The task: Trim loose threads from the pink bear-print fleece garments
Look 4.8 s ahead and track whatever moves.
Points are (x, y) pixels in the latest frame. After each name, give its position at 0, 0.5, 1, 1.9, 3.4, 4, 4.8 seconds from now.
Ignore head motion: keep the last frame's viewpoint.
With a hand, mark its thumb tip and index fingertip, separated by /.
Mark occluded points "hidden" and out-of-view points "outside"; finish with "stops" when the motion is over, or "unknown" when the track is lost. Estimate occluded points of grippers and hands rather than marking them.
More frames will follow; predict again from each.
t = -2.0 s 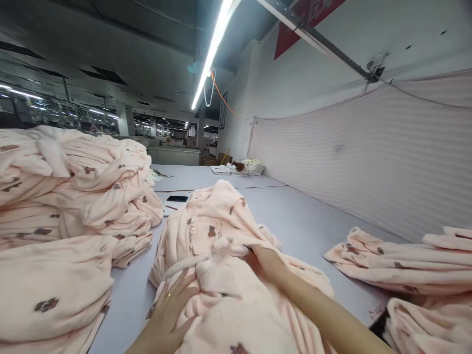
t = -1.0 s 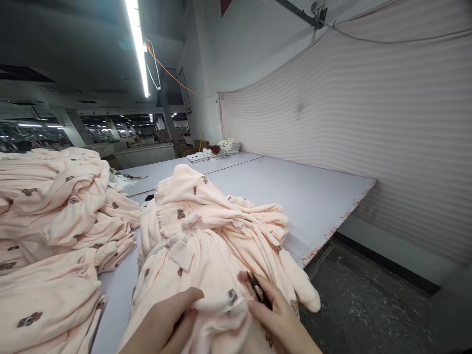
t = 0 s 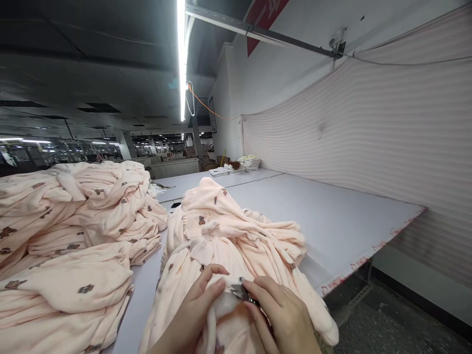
pink bear-print fleece garment: (225, 270) (231, 277) (229, 274) (231, 285) (223, 284) (233, 269) (231, 273)
black thread snips: (247, 295) (261, 300) (269, 301) (259, 332) (274, 314) (261, 314) (246, 317)
left hand: (226, 277)/(225, 275) (234, 285)/(237, 283) (234, 288)/(238, 285) (221, 353)/outside (170, 250)/(176, 247) (226, 308)/(228, 307) (224, 304)/(227, 307)
right hand: (254, 304)/(244, 288) (264, 307)/(253, 294) (263, 303)/(256, 286) (259, 337)/(250, 333) (263, 309)/(257, 303) (246, 313)/(244, 304) (242, 320)/(235, 302)

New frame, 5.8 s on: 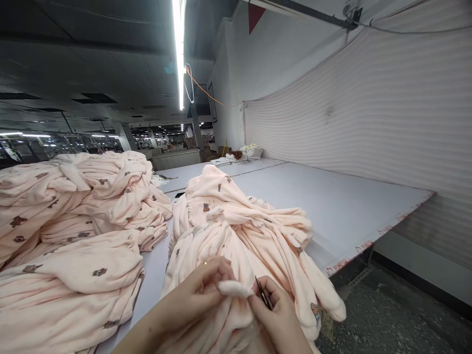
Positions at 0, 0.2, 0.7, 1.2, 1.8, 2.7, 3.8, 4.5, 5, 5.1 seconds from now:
pink bear-print fleece garment: (236, 256) (238, 255) (237, 259) (237, 262) (240, 260) (230, 265) (227, 267) (232, 271) stops
black thread snips: (263, 294) (259, 317) (254, 315) (255, 305) (279, 287) (247, 319) (249, 309) (267, 339) (274, 327) (274, 314)
left hand: (228, 293)/(230, 289) (225, 300)/(223, 307) (221, 307)/(222, 321) (212, 306)/(211, 321) (209, 267)/(212, 273) (230, 315)/(223, 324) (226, 313)/(226, 317) (219, 336)/(222, 351) (185, 290)/(180, 293) (187, 286)/(188, 282)
right hand: (247, 293)/(253, 298) (256, 306)/(254, 306) (251, 317)/(242, 304) (250, 308)/(241, 305) (274, 286)/(270, 296) (254, 329)/(246, 307) (250, 314)/(242, 305) (255, 349)/(250, 330) (262, 320)/(256, 320) (265, 311)/(261, 314)

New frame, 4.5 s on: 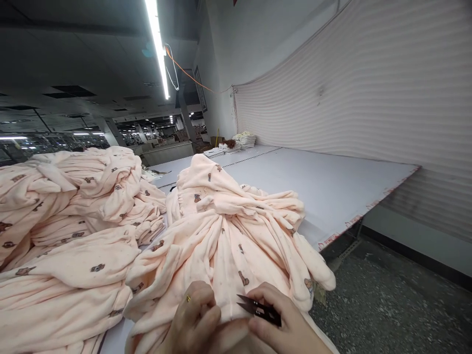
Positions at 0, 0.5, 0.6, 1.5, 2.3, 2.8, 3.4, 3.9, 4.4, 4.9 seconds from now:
pink bear-print fleece garment: (225, 254) (224, 253) (225, 252) (224, 249) (224, 245) (222, 247) (222, 250) (221, 246) stops
black thread snips: (260, 310) (267, 298) (267, 288) (253, 284) (246, 268) (243, 278) (263, 274) (255, 277) (252, 286) (244, 279)
left hand: (215, 312)/(218, 324) (178, 275)/(173, 278) (180, 272)/(180, 267) (224, 288)/(230, 286) (216, 273)/(221, 271) (217, 271)/(220, 279) (193, 246)/(199, 245) (189, 237)/(193, 246) (221, 280)/(228, 279) (218, 276)/(221, 275)
right hand: (249, 319)/(244, 304) (255, 294)/(250, 295) (258, 286)/(255, 289) (247, 285)/(247, 279) (244, 271)/(244, 275) (236, 273)/(233, 271) (251, 271)/(253, 278) (253, 280)/(249, 277) (251, 284)/(250, 287) (238, 283)/(233, 279)

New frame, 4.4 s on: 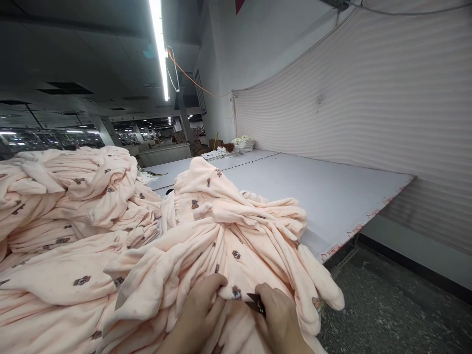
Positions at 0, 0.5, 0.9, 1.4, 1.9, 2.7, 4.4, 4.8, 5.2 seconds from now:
pink bear-print fleece garment: (225, 256) (223, 255) (223, 254) (223, 254) (221, 259) (220, 260) (229, 204) (222, 228) (218, 235)
black thread snips: (255, 304) (248, 296) (245, 276) (240, 289) (234, 299) (227, 304) (230, 217) (236, 251) (241, 276)
left hand: (222, 297)/(229, 295) (219, 293)/(222, 292) (216, 297)/(228, 291) (220, 292)/(227, 287) (220, 292)/(226, 281) (219, 299)/(231, 282) unknown
right hand: (254, 300)/(253, 305) (241, 301)/(235, 295) (244, 279)/(243, 278) (240, 292)/(233, 283) (238, 305)/(230, 298) (234, 310)/(226, 305) (232, 218)/(230, 223) (232, 247)/(230, 258) (226, 279)/(230, 268)

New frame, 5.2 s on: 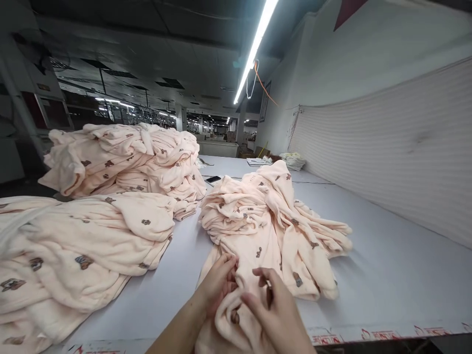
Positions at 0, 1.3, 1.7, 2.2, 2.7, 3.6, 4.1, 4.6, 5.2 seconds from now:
pink bear-print fleece garment: (254, 241) (247, 235) (246, 237) (247, 234) (248, 233) (252, 233) (254, 231) stops
black thread snips: (268, 293) (248, 270) (259, 259) (256, 269) (256, 266) (260, 267) (265, 274) (268, 264) (265, 263)
left hand: (236, 256)/(236, 263) (221, 281)/(226, 289) (230, 260)/(233, 259) (228, 253)/(236, 256) (233, 256)/(239, 256) (240, 257)/(245, 258) (245, 262)/(252, 258) (244, 259)/(255, 253) (247, 256)/(258, 254)
right hand: (253, 286)/(259, 279) (251, 271)/(248, 270) (260, 266)/(257, 265) (252, 269)/(247, 266) (254, 267)/(249, 265) (255, 269)/(250, 266) (261, 274)/(256, 268) (260, 264)/(257, 263) (261, 262)/(256, 260)

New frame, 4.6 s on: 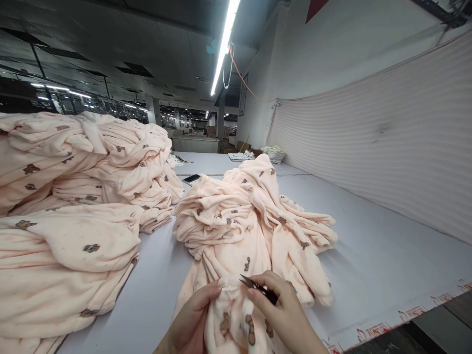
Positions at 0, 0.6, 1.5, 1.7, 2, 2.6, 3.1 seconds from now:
pink bear-print fleece garment: (240, 248) (242, 249) (246, 258) (245, 259) (243, 263) (240, 261) (238, 259)
black thread snips: (258, 288) (255, 287) (268, 334) (280, 286) (288, 298) (254, 314) (248, 306)
left hand: (227, 288)/(241, 278) (232, 284)/(246, 279) (246, 262)/(243, 255) (225, 297)/(221, 294) (229, 315)/(223, 303) (219, 327)/(219, 323) (217, 300)/(223, 288)
right hand: (249, 290)/(245, 287) (250, 288)/(243, 285) (259, 336)/(249, 327) (267, 286)/(262, 295) (269, 298)/(265, 294) (255, 325)/(246, 308) (249, 311)/(241, 296)

